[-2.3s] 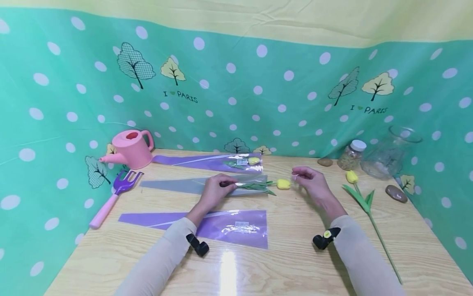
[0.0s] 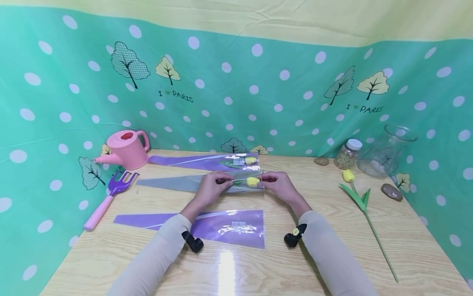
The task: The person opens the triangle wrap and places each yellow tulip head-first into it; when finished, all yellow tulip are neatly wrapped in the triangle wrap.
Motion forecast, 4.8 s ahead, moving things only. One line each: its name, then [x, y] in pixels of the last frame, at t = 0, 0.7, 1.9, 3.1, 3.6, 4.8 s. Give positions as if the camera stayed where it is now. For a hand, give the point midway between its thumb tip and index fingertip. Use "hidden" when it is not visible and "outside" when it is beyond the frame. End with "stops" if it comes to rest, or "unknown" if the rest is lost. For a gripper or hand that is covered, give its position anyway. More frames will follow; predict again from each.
purple triangular flower wrap: [208, 224] [208, 224] [207, 225] [205, 218] stops
left hand: [230, 182] [230, 184] [233, 219] [231, 213] [228, 210] [227, 209]
right hand: [255, 183] [271, 181] [256, 227] [254, 205] [277, 194] [370, 220]

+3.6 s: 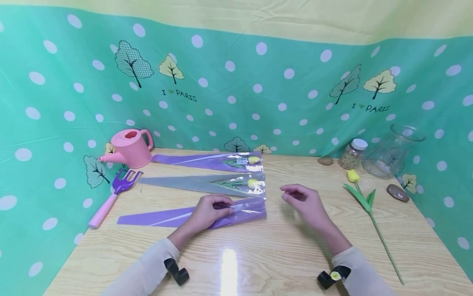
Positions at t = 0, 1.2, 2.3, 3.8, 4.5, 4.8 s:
yellow tulip with green stem: [370, 213] [370, 213] [374, 192] [313, 192] [294, 198] [287, 198]
right hand: [281, 194] [375, 221] [372, 200] [306, 194] [284, 200] [276, 202]

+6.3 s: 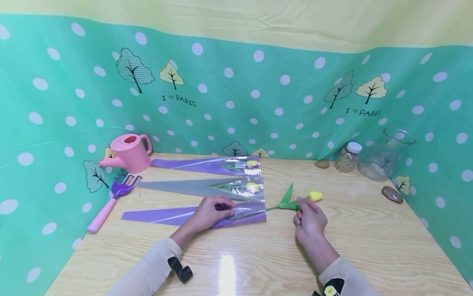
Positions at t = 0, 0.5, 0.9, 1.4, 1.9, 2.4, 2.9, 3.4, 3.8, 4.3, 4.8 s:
yellow tulip with green stem: [276, 206] [277, 206] [277, 204] [274, 204] [264, 207] [257, 209] [251, 210] stops
right hand: [298, 200] [298, 200] [298, 196] [297, 196] [285, 201] [279, 202] [271, 204] [270, 206] [270, 206] [285, 195] [299, 198]

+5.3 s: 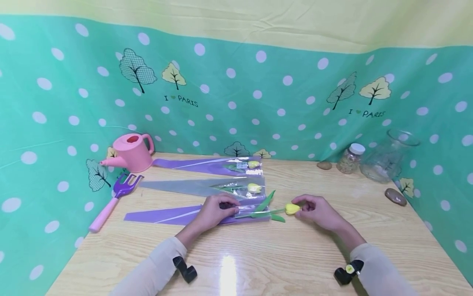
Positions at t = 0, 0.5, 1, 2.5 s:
yellow tulip with green stem: [252, 215] [250, 215] [244, 213] [236, 214]
right hand: [292, 210] [290, 209] [284, 209] [272, 211]

